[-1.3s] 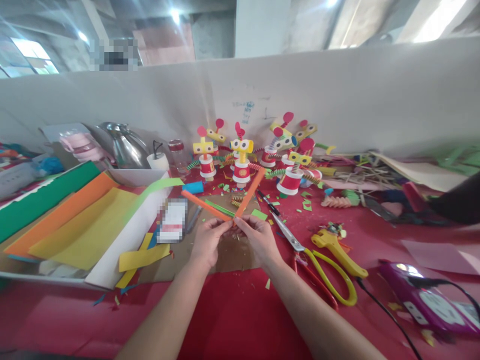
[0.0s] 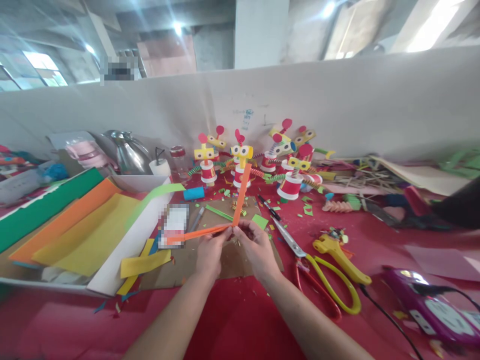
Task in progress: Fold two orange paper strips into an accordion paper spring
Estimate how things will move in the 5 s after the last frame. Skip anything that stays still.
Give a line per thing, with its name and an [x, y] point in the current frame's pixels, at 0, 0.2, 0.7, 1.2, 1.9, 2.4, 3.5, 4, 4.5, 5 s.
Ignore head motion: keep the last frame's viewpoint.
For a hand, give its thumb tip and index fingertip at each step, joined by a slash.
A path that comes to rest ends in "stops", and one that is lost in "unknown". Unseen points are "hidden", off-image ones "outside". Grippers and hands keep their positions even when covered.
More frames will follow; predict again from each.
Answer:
left hand: [232, 226]/[231, 225] [231, 227]/[230, 226] [240, 230]/[241, 227] [235, 230]/[235, 226] [238, 228]/[241, 227] [236, 226]/[235, 222] [232, 226]/[229, 222] [232, 226]/[227, 223] [233, 226]/[224, 220] [226, 219]/[230, 221]
right hand: [235, 227]/[233, 224] [231, 228]/[227, 230] [238, 225]/[240, 234] [236, 227]/[234, 235] [237, 226]/[235, 238] [238, 224]/[235, 222] [234, 231]/[231, 225] [234, 231]/[231, 224] [237, 226]/[234, 224] [241, 223]/[240, 223]

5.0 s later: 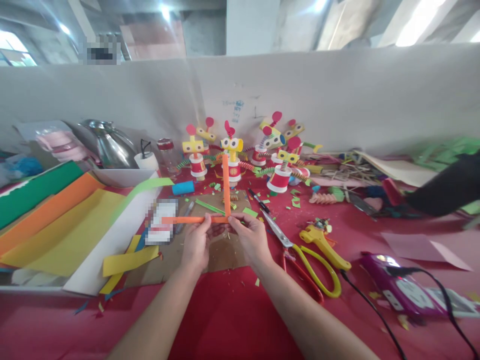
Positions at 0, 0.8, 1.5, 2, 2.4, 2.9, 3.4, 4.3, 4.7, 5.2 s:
joined orange paper strips: [227, 218] [225, 218] [225, 222] [224, 220] [224, 220] [222, 220] [216, 219] [218, 223] [221, 221] [221, 219]
left hand: [214, 213]/[219, 214] [226, 223]/[224, 219] [223, 224]/[221, 220] [224, 223]/[222, 218] [222, 220]/[221, 217] [224, 221]/[222, 219] [219, 219]/[216, 219] [220, 228]/[217, 227] [221, 227]/[220, 226] [222, 221]/[218, 221]
right hand: [229, 216]/[229, 217] [227, 218]/[228, 218] [224, 221]/[227, 219] [225, 222]/[224, 222] [225, 219]/[223, 218] [224, 222]/[223, 220] [219, 227]/[220, 215] [224, 231]/[218, 227] [227, 228]/[220, 226] [223, 223]/[220, 225]

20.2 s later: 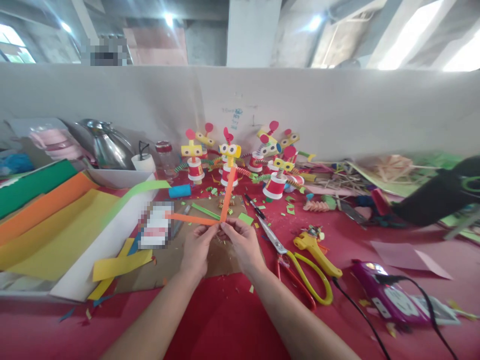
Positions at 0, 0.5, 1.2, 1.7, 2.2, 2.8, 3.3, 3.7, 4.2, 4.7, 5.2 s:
joined orange paper strips: [221, 222] [222, 222] [222, 225] [220, 222] [222, 220] [214, 223] [213, 224] [212, 224] [213, 221] [210, 221] [209, 222]
left hand: [220, 224]/[220, 227] [218, 226]/[218, 224] [219, 226]/[219, 226] [219, 222]/[220, 222] [217, 220]/[221, 220] [215, 226]/[215, 223] [215, 231]/[216, 227] [215, 232]/[212, 225] [220, 221]/[221, 221] [215, 220]/[212, 227] [212, 222]/[208, 224]
right hand: [223, 223]/[221, 222] [225, 222]/[224, 221] [223, 225]/[221, 222] [218, 228]/[214, 224] [224, 222]/[222, 222] [215, 232]/[217, 219] [222, 230]/[214, 226] [217, 233]/[214, 224] [221, 225]/[216, 229] [243, 211]/[241, 216] [214, 231]/[219, 219]

